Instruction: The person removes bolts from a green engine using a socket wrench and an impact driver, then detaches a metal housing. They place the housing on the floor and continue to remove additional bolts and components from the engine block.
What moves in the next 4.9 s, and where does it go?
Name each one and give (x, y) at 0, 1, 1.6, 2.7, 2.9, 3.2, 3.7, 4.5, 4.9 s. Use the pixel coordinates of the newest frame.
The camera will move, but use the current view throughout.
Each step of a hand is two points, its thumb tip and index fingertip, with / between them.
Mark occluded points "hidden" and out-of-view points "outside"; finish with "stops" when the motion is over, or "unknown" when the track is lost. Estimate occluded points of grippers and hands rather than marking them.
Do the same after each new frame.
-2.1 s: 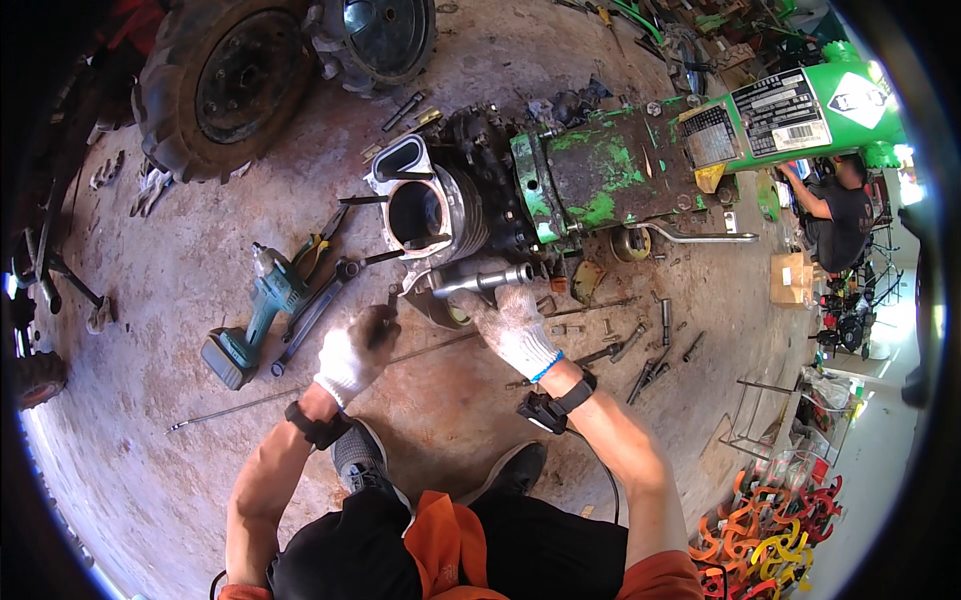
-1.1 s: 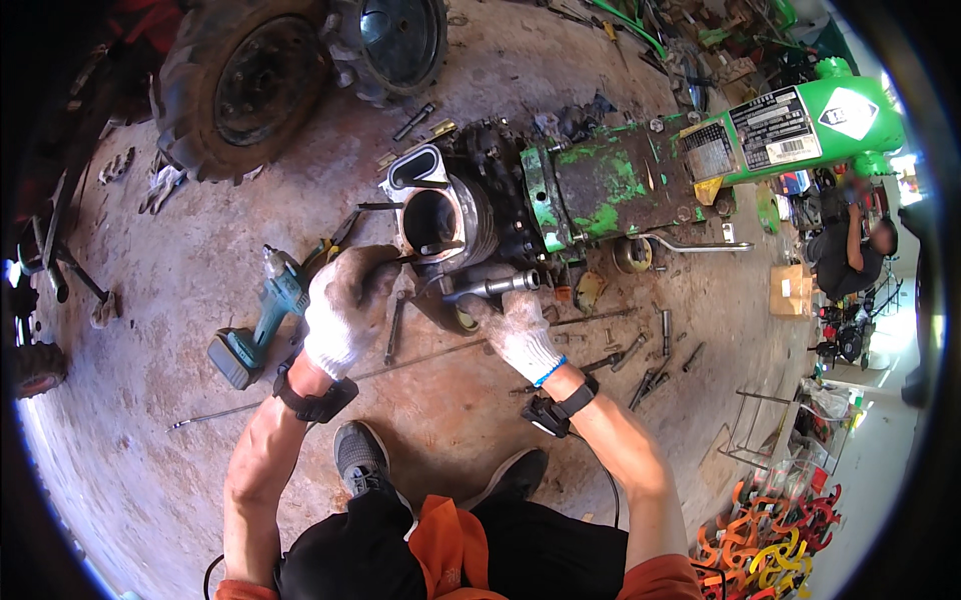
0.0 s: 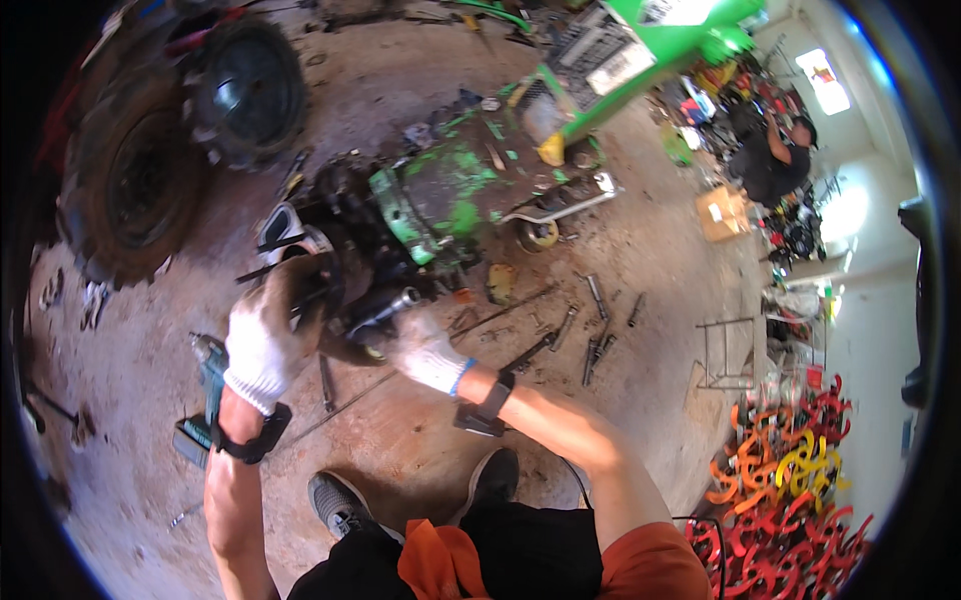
left hand: (310, 303)/(308, 265) (302, 312)/(294, 278) (309, 315)/(303, 291) (316, 314)/(310, 288) (323, 310)/(320, 285) (320, 312)/(314, 289) (303, 316)/(301, 294) (296, 374)/(293, 355) (400, 333)/(406, 292)

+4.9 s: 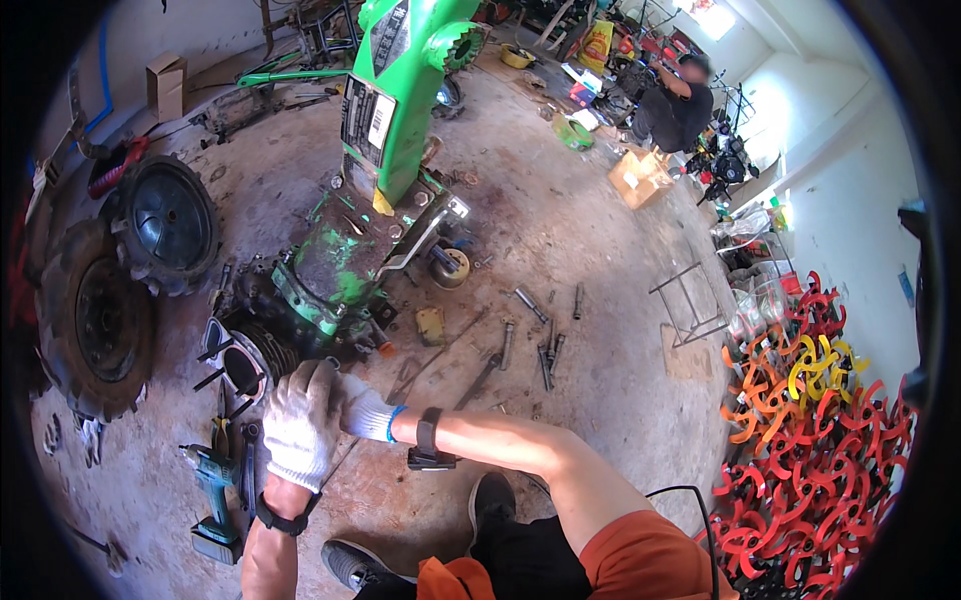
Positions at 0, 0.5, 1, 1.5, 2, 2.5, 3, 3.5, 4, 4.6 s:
teal cordless impact driver: (215, 492) (215, 492) (215, 492) (220, 480) (179, 527) (247, 374) (285, 328) (290, 328) (277, 344) (306, 333)
chrome socket wrench: (321, 379) (324, 378) (326, 378) (317, 375) (317, 379) (299, 379) (277, 389) (278, 402) hidden hidden
left hand: (337, 397)/(327, 362) (337, 385)/(331, 355) (238, 516)/(214, 500) (239, 497)/(202, 475) (197, 523)/(185, 502) (266, 424)/(245, 385) (300, 387)/(272, 382) (266, 364)/(235, 341) (242, 346)/(221, 317) (252, 341)/(230, 313)
right hand: (314, 406)/(306, 393) (332, 368)/(318, 364) (326, 364)/(325, 351) (317, 366)/(324, 360) (307, 375)/(314, 368) (286, 390)/(290, 383) (277, 399)/(279, 383) (275, 397)/(275, 385) (262, 404)/(262, 403) (277, 412)/(272, 401)

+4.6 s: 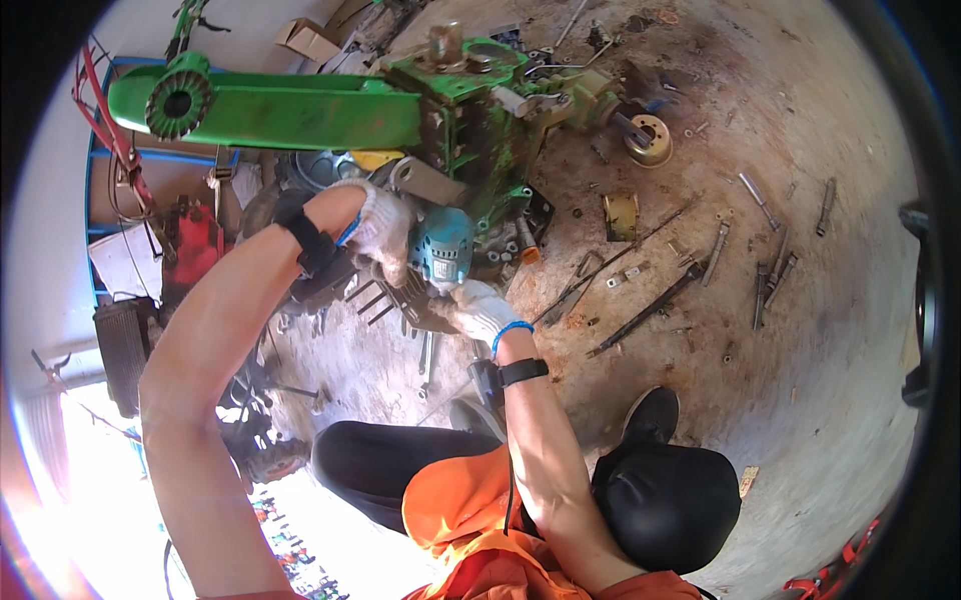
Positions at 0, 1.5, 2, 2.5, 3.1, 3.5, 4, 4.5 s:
teal cordless impact driver: (432, 247) (428, 268) (418, 288) (386, 317) (440, 266) (485, 242) (487, 241) (471, 237)
left hand: (378, 264)/(360, 243) (409, 317)/(393, 297) (406, 341)/(421, 304) (389, 356)/(404, 313) (439, 314)/(428, 291) (450, 283)/(436, 258) (477, 296)/(441, 281) (439, 302)/(440, 284)
right hand: (434, 306)/(437, 293) (450, 306)/(454, 289) (472, 304)/(474, 280) (444, 321)/(451, 301) (498, 306)/(498, 276) (498, 301)/(501, 278) (491, 296)/(498, 271) (488, 289)/(494, 277)

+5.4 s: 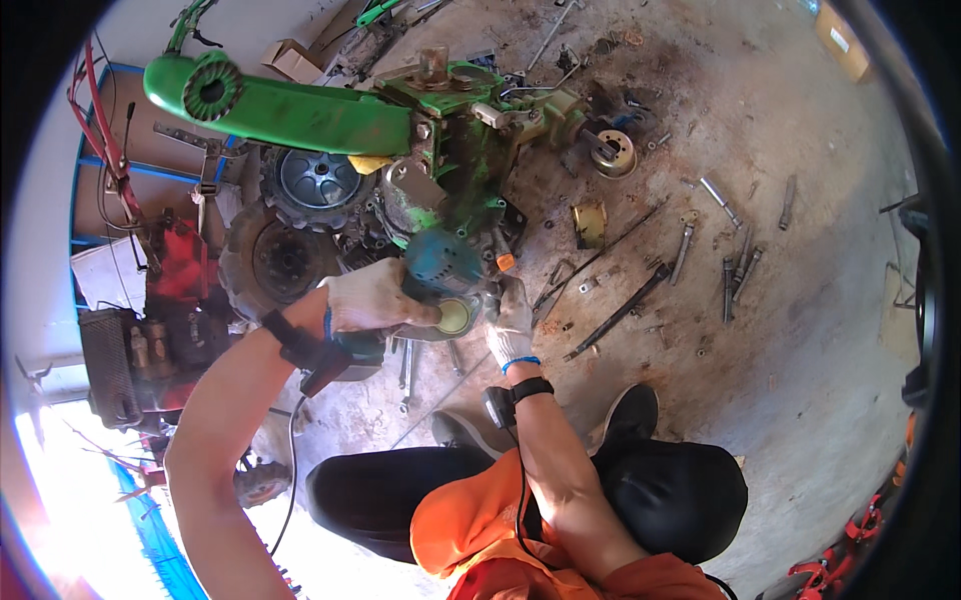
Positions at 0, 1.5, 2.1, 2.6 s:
teal cordless impact driver: (432, 265) (377, 420) (385, 373) (377, 375)
chrome socket wrench: (491, 301) (604, 263) (589, 276) (583, 285)
left hand: (428, 322)/(428, 304) (386, 429)/(385, 400) (387, 388)/(376, 363) (400, 389)/(388, 368)
right hand: (485, 289)/(495, 276) (599, 280)/(603, 280) (593, 288)/(596, 271) (582, 269)/(593, 265)

